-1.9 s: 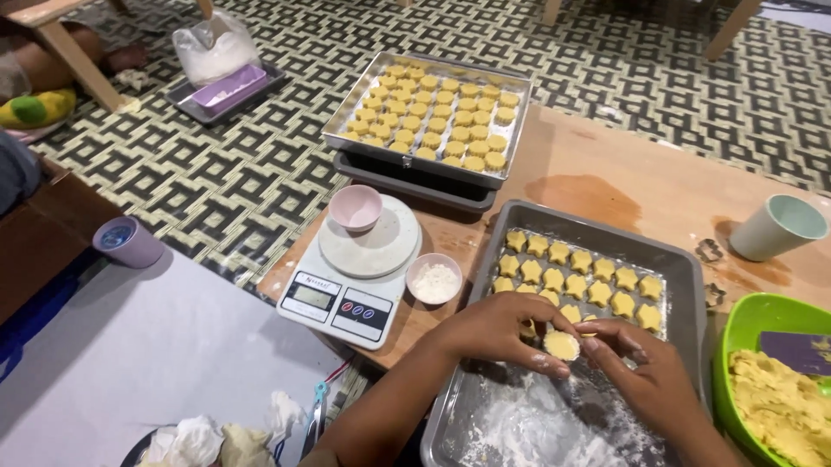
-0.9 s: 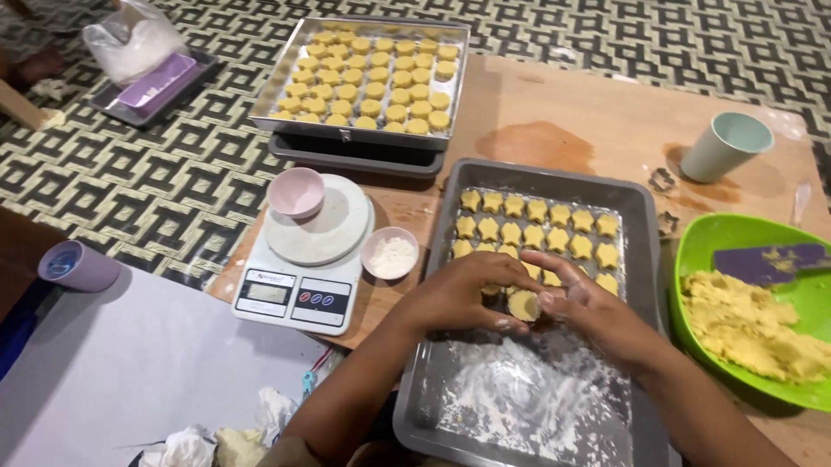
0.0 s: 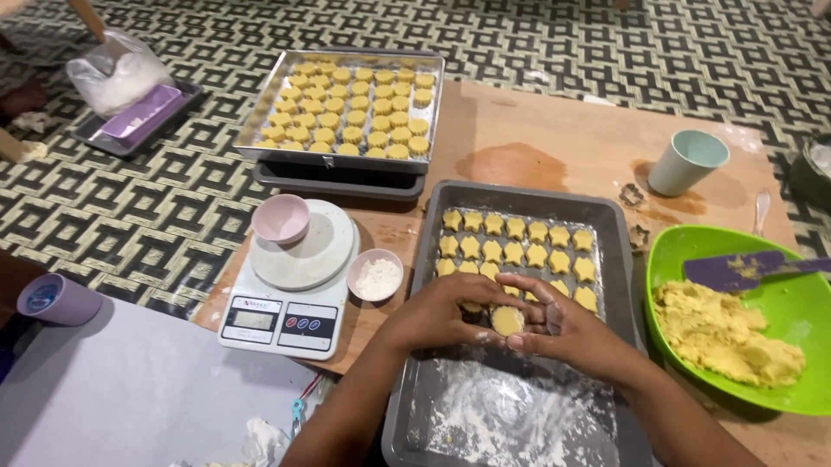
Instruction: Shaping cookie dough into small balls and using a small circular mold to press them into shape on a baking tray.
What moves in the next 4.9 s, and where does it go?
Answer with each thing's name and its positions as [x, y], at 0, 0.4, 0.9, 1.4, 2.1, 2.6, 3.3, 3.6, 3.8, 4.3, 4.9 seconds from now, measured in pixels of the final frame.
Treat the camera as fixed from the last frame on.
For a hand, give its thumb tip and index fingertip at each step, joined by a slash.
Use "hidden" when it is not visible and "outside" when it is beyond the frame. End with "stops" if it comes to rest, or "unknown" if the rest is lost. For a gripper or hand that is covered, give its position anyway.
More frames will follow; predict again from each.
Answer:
small round fluted mold filled with dough: [508, 320] [503, 325] [504, 325] [508, 328] [512, 326] [509, 333] [496, 309] [494, 310] stops
left hand: [502, 347]/[517, 305] [492, 358]/[512, 312] [490, 358]/[512, 315] [493, 362]/[513, 318] [496, 353]/[525, 310] [504, 360]/[518, 317] [497, 340]/[504, 294] [490, 345]/[504, 299] [490, 349]/[503, 304] [491, 351]/[505, 304] [481, 345]/[505, 299]
right hand: [508, 348]/[500, 278] [510, 330]/[498, 282] [514, 329]/[499, 280] [518, 325]/[505, 286] [534, 316]/[503, 277] [523, 318]/[510, 272] [537, 343]/[504, 291] [517, 377]/[486, 317] [510, 368]/[496, 298] [506, 370]/[492, 298] [497, 390]/[476, 325]

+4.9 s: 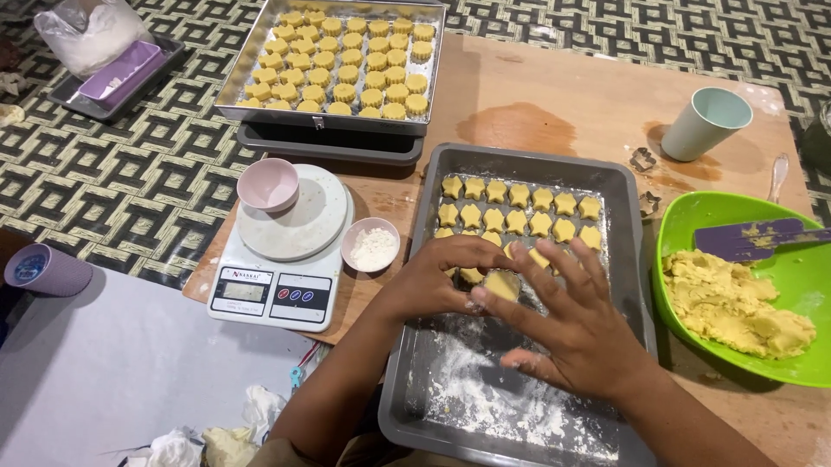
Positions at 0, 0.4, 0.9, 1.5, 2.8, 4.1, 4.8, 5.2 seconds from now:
small round fluted mold filled with dough: [501, 285] [505, 276] [513, 287] [507, 280] [504, 296] [512, 340] stops
left hand: [485, 315]/[511, 268] [498, 297]/[517, 254] [519, 311]/[527, 267] [513, 305]/[515, 262] [498, 330]/[515, 280] [477, 360]/[485, 328] stops
right hand: [501, 361]/[479, 295] [528, 284]/[535, 229] [525, 291]/[515, 228] [544, 299]/[515, 237] [559, 321]/[506, 278] [532, 404]/[522, 324] [528, 405]/[515, 330] [524, 407]/[513, 328]

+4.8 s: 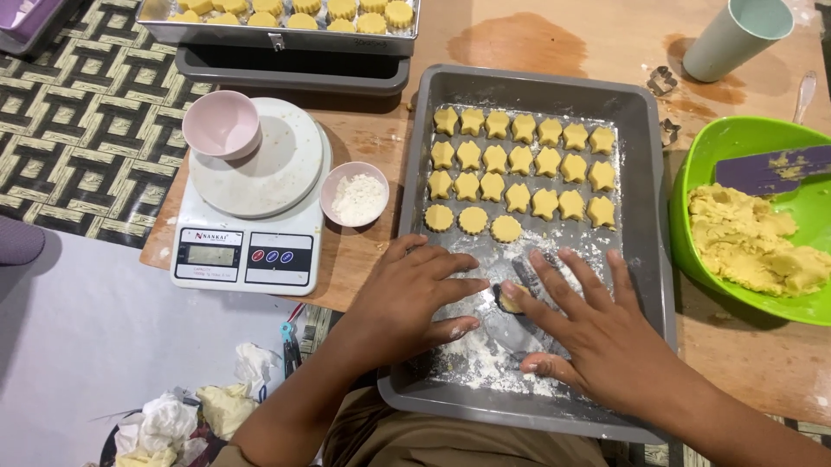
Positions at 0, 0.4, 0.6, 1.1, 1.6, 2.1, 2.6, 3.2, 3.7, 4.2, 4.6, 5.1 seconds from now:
right hand: [526, 365]/[514, 288] [522, 368]/[511, 286] [521, 365]/[515, 281] [519, 369]/[506, 290] [522, 361]/[518, 277] [520, 367]/[515, 282] [521, 371]/[512, 290] [526, 362]/[518, 283] [529, 352]/[528, 278] [532, 349]/[526, 286] [539, 348]/[529, 278] [523, 374]/[517, 291]

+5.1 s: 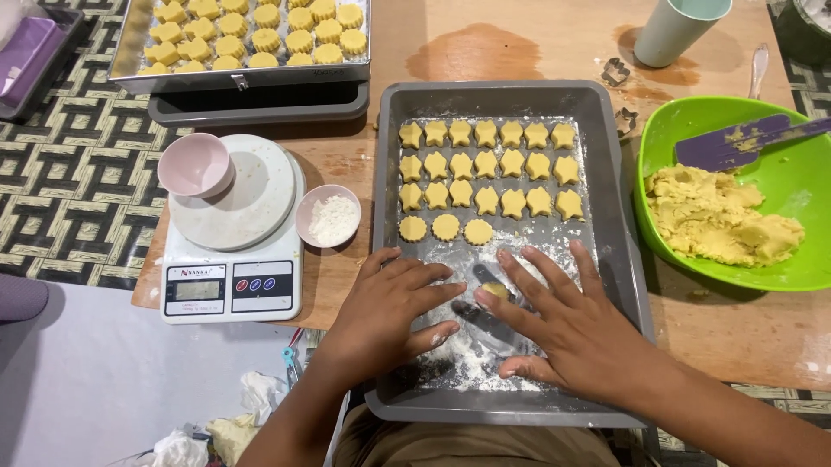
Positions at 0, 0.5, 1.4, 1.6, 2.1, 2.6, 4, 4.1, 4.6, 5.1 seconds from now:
right hand: [503, 371]/[486, 291] [502, 369]/[486, 287] [502, 361]/[495, 276] [496, 330]/[492, 263] [502, 299]/[507, 271] [498, 300]/[494, 268] [515, 287]/[485, 274] [524, 270]/[503, 242] [517, 365]/[503, 286] [513, 363]/[506, 277]

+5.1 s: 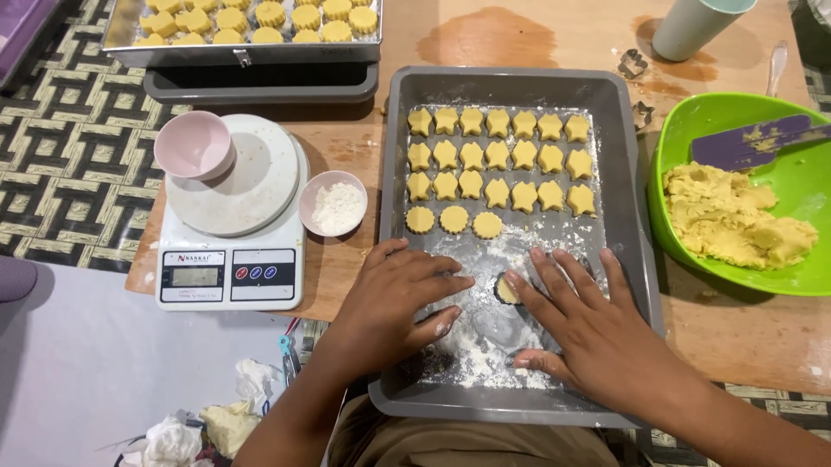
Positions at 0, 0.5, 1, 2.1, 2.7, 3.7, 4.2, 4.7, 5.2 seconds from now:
right hand: [519, 361]/[516, 273] [521, 360]/[521, 268] [519, 361]/[508, 281] [518, 352]/[525, 262] [513, 379]/[509, 282] [514, 362]/[518, 268] [522, 319]/[537, 239] [512, 314]/[527, 269] [515, 312]/[522, 278]

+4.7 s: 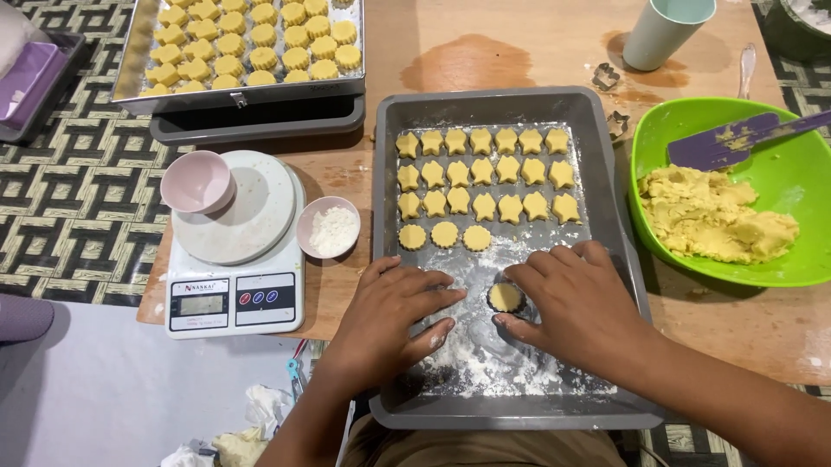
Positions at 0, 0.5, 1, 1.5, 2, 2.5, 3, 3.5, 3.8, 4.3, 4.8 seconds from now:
small round fluted mold filled with dough: [504, 298] [502, 295] [490, 246] [479, 252] [475, 255] [476, 260] [478, 263] [480, 266] [479, 269] [480, 276] [482, 280]
left hand: [449, 325]/[460, 294] [447, 325]/[461, 292] [508, 284]/[514, 217] [491, 278]/[493, 223] [489, 277]/[489, 228] [488, 281]/[487, 234] [490, 284]/[491, 238] [492, 289]/[493, 243] [490, 290]/[493, 245] [491, 295]/[497, 251] [496, 299]/[501, 255]
right hand: [504, 321]/[516, 275] [506, 319]/[512, 284] [523, 223]/[508, 256] [515, 232]/[486, 255] [512, 244]/[476, 254] [516, 239]/[474, 253] [516, 234]/[475, 259] [521, 234]/[478, 258] [522, 234]/[479, 266] [531, 237]/[489, 269] [531, 231]/[485, 271]

